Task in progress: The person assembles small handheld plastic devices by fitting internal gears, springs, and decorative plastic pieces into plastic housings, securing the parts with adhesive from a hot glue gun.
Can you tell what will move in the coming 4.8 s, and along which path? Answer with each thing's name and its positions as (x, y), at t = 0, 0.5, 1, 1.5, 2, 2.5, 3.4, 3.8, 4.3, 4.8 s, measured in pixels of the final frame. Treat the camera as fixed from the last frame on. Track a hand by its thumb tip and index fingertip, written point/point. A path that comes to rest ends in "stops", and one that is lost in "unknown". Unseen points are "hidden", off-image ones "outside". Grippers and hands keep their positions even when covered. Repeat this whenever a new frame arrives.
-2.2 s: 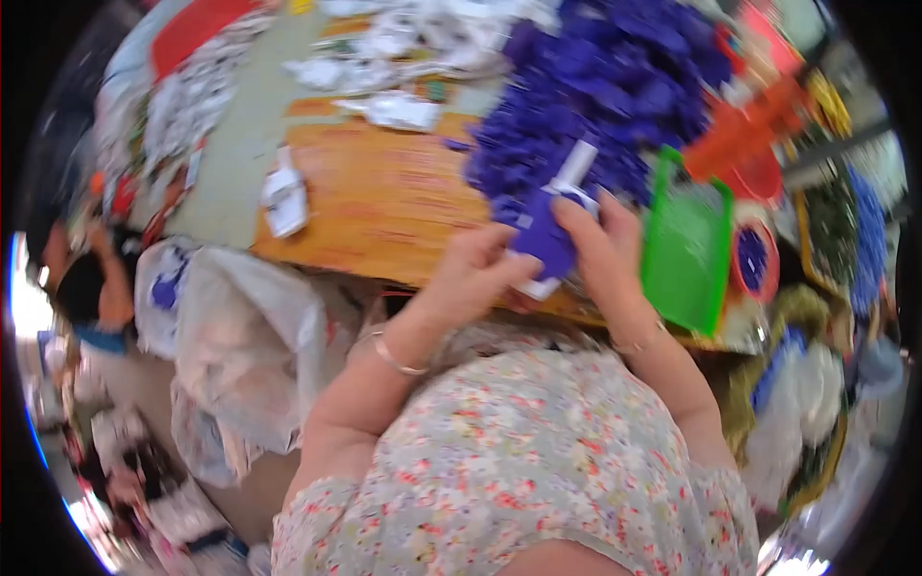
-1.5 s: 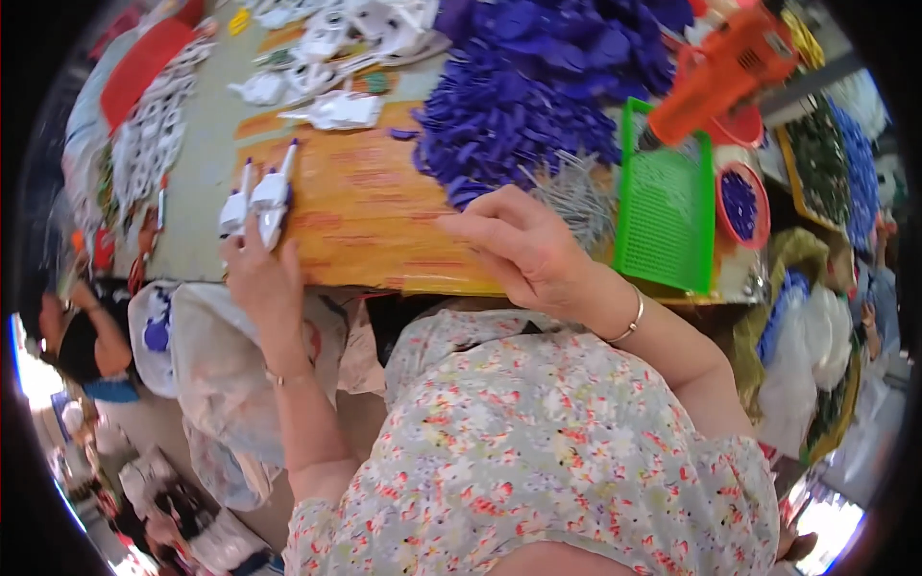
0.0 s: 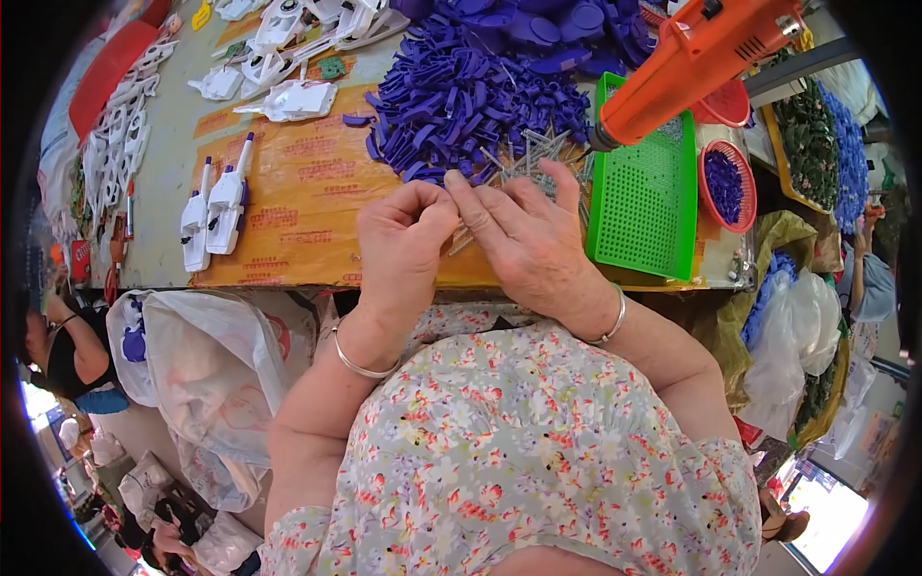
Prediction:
left hand: (449, 199)/(454, 211) (434, 227)/(436, 230) (442, 214)/(451, 213) (440, 206)/(446, 215) (425, 237)/(421, 246) (463, 251)/(472, 240) (421, 215)/(424, 214) (462, 261)/(474, 249) (467, 264)/(466, 267) (427, 222)/(427, 223)
right hand: (484, 227)/(457, 180) (481, 235)/(443, 188) (482, 227)/(448, 179) (478, 227)/(447, 179) (479, 232)/(449, 201) (510, 272)/(501, 286) (513, 280)/(510, 293) (513, 280)/(504, 293) (509, 273)/(496, 282) (517, 273)/(509, 283)

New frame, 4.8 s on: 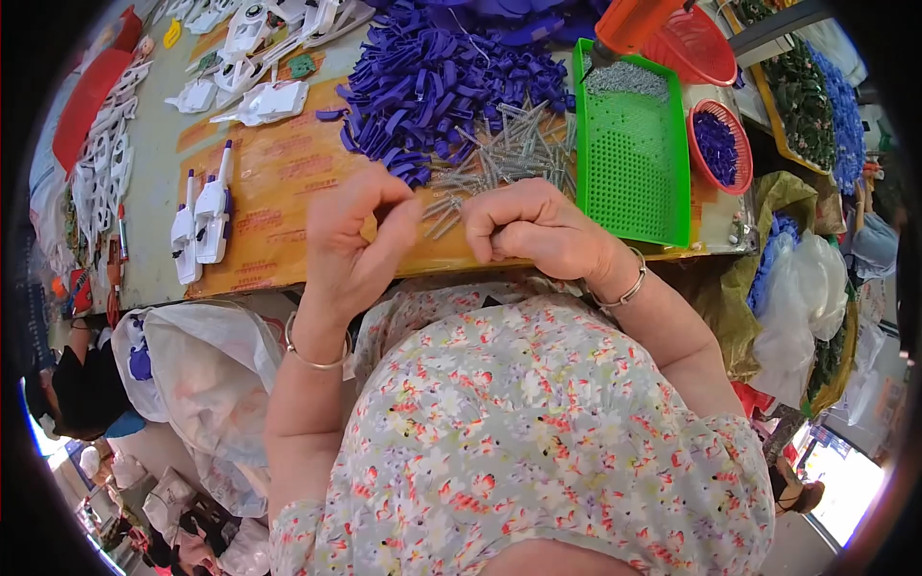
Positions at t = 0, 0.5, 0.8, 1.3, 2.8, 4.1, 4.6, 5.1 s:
left hand: (405, 207)/(405, 208) (447, 239)/(455, 224) (447, 244)/(456, 232) (395, 181)/(394, 181) (439, 224)/(445, 207) (440, 223)/(444, 213) (455, 240)/(462, 230) (451, 236)/(462, 234)
right hand: (502, 250)/(496, 261) (494, 250)/(486, 256) (491, 251)/(481, 257) (489, 264)/(481, 272) (495, 247)/(482, 258) (490, 250)/(478, 262) (492, 253)/(485, 273) (497, 258)/(487, 275)

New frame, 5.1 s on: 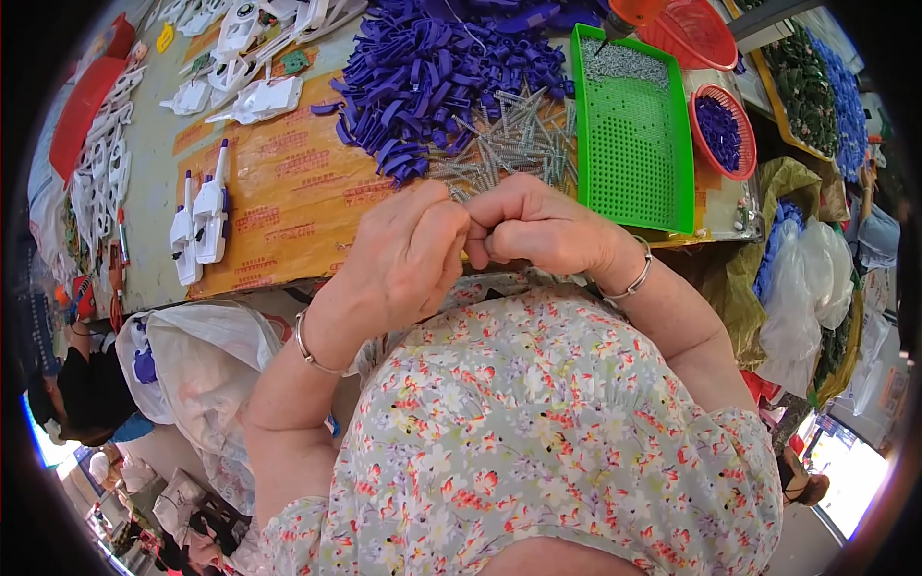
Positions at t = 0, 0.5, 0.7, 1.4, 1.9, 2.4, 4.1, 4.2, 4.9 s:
left hand: (451, 228)/(461, 226) (438, 226)/(446, 217) (444, 234)/(452, 221) (402, 177)/(395, 178) (426, 215)/(428, 205) (436, 195)/(439, 188) (262, 214)/(260, 196) (254, 214)/(251, 195) (275, 148)/(263, 139)
right hand: (497, 250)/(488, 267) (500, 250)/(495, 264) (499, 250)/(493, 264) (489, 257)/(479, 268) (471, 219)/(431, 187) (473, 219)/(445, 160) (517, 228)/(529, 225) (518, 239)/(530, 234) (543, 200)/(534, 194)

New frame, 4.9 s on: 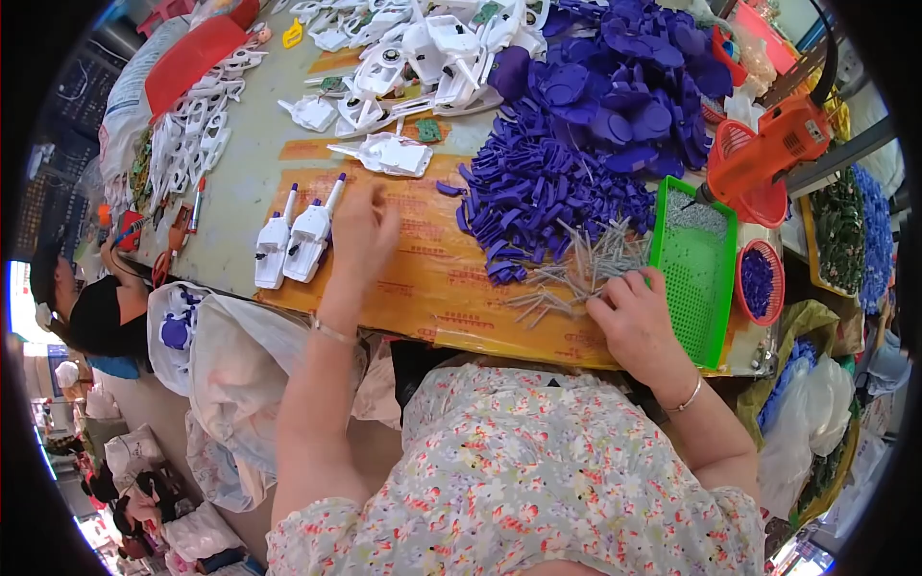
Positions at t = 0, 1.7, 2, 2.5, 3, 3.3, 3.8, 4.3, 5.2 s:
white back housing with antenna: (392, 154) (336, 251) (404, 252) (526, 264) (536, 257) (557, 250) (568, 291) (574, 302) (563, 313)
white front housing with speaker: hidden (405, 291) (485, 304) (561, 314) (586, 310) stops
small circuit board: (428, 131) (403, 278) (494, 299) (581, 311) (566, 301) (563, 293) (564, 268) (573, 268) (558, 279)
left hand: (388, 201)/(378, 187) (303, 219)/(310, 212) (375, 211)/(389, 206) (525, 250)/(522, 232) (531, 258)/(530, 222) (554, 261)/(553, 217) (553, 279)/(563, 243) (558, 300)/(580, 268) (550, 294)/(571, 270)
right hand: (605, 319)/(599, 312) (437, 318)/(433, 308) (519, 352)/(520, 344) (593, 332)/(589, 311) (584, 312)/(578, 300) (594, 291)/(604, 279) (600, 271)/(607, 264) (602, 269)/(608, 263) (585, 285)/(597, 281)

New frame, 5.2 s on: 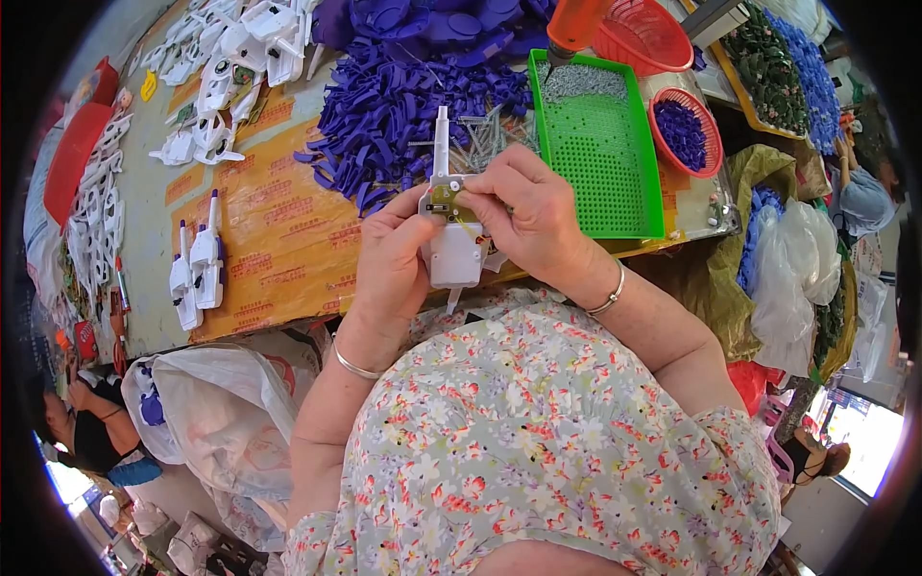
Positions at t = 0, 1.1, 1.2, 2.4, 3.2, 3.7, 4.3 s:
orange electric screwdriver: (578, 23) (578, 23) (578, 23) (650, 60) (622, 67) (661, 70) (629, 70)
left hand: (436, 220)/(452, 187) (431, 206)/(451, 185) (430, 205)/(447, 184) (435, 203)/(451, 179) (443, 202)/(456, 181) stops
right hand: (469, 196)/(479, 188) (473, 183)/(471, 158) (519, 147)/(519, 125) (608, 84)/(604, 56) (565, 88)/(573, 75) (594, 74)/(600, 71) (573, 85)/(578, 83)

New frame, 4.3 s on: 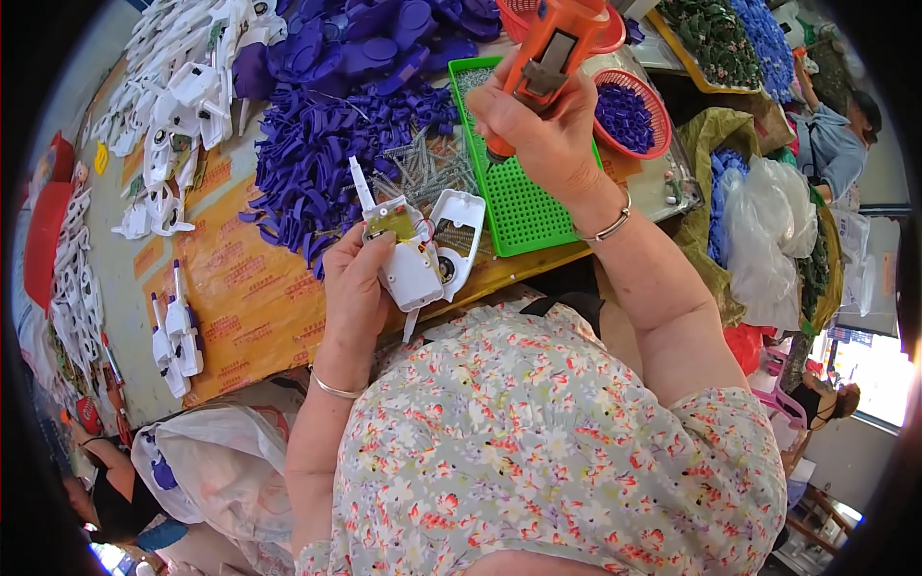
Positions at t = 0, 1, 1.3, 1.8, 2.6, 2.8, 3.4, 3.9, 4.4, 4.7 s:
white back housing with antenna: (403, 258) (408, 256) (411, 261) (412, 262) (405, 260) (401, 260) (396, 272) (401, 279) (408, 282) (411, 285)
small circuit board: (390, 225) (397, 223) (396, 227) (390, 232) (394, 228) (390, 228) (381, 238) (388, 245) stops
orange electric screwdriver: (545, 66) (579, 73) (494, 93) (486, 97) (481, 86) (427, 41) stops
left hand: (387, 237)/(399, 215) (395, 232)/(408, 208) (393, 235)/(406, 216) (395, 232)/(405, 212) (391, 241)/(401, 210) (384, 248)/(397, 210) (379, 250)/(379, 221) (374, 241)/(375, 228) (375, 237)/(375, 231) (376, 238)/(380, 235)
right hand: (485, 97)/(492, 92) (566, 65)/(525, 33) (363, 209)/(392, 143) (356, 219)/(386, 155) (413, 182)/(425, 74) (569, 69)/(595, 28) (404, 226)/(387, 212) (403, 236)/(392, 226) (404, 231)/(386, 216) (407, 236)/(395, 222)

